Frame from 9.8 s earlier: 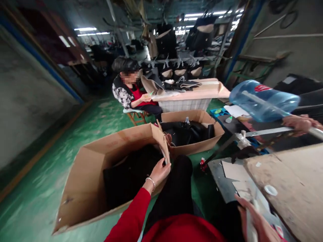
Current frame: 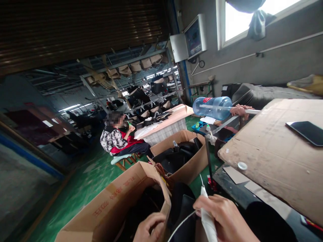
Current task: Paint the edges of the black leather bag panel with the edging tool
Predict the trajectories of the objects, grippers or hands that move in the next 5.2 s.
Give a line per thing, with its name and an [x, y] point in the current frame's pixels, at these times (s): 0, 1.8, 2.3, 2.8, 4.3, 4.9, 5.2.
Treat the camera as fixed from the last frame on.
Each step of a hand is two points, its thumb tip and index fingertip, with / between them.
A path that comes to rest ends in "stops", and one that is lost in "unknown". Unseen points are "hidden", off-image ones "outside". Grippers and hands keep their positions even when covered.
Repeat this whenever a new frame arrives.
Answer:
white edging tool: [207, 216] [212, 202] [222, 198] [220, 199] [269, 171] [293, 173] [283, 179]
black leather bag panel: [183, 227] hidden [214, 215] [210, 220] [227, 228] [225, 231] [223, 240]
right hand: [212, 226]/[200, 218] [210, 202]/[209, 199] [222, 198]/[218, 193] [214, 194]/[213, 188] [251, 165]/[251, 164] [270, 162]/[268, 160] [266, 172]/[259, 174]

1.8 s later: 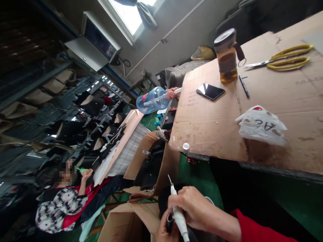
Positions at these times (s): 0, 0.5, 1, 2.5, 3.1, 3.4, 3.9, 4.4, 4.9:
white edging tool: [179, 214] [182, 204] [181, 207] [199, 148] [208, 141] [204, 154] [195, 172] [194, 174] [189, 169]
black leather bag panel: hidden [184, 228] [184, 236] [198, 228] [199, 234] outside outside outside outside
right hand: [178, 215]/[175, 214] [183, 202]/[176, 203] [177, 205]/[172, 200] [187, 151]/[189, 148] [194, 141]/[195, 137] [193, 156]/[193, 156] [186, 180]/[189, 184] [185, 182]/[191, 187] [181, 177]/[189, 184]

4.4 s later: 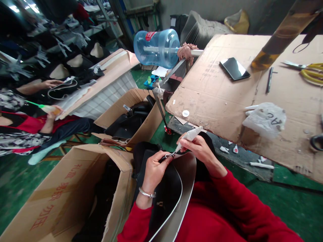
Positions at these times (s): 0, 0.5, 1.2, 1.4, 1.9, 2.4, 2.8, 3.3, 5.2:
white edging tool: [190, 136] [186, 131] [210, 119] [205, 119] [208, 116] [218, 118] [193, 133] [183, 137] [222, 128]
black leather bag panel: [171, 192] [171, 192] [167, 177] [165, 177] [166, 177] [165, 178] [165, 186] [166, 188] hidden
left hand: [172, 156]/[174, 156] [173, 158]/[174, 161] [158, 148]/[157, 147] [153, 148]/[152, 147] [154, 148]/[153, 147] [156, 148]/[154, 147] [159, 150]/[158, 148] [159, 150]/[158, 149] unknown
right hand: [180, 141]/[180, 146] [178, 135]/[178, 143] [197, 117]/[197, 115] [193, 119]/[193, 116] [196, 115]/[195, 113] [205, 113]/[206, 108] [183, 135]/[180, 136] [174, 143]/[173, 146] [221, 124]/[219, 113]

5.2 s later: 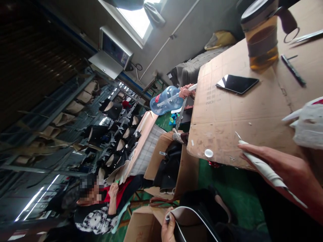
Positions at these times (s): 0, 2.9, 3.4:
white edging tool: [263, 169] [257, 168] [257, 168]
right hand: [258, 162]/[244, 149] [245, 167]/[239, 149] [247, 167]/[240, 149]

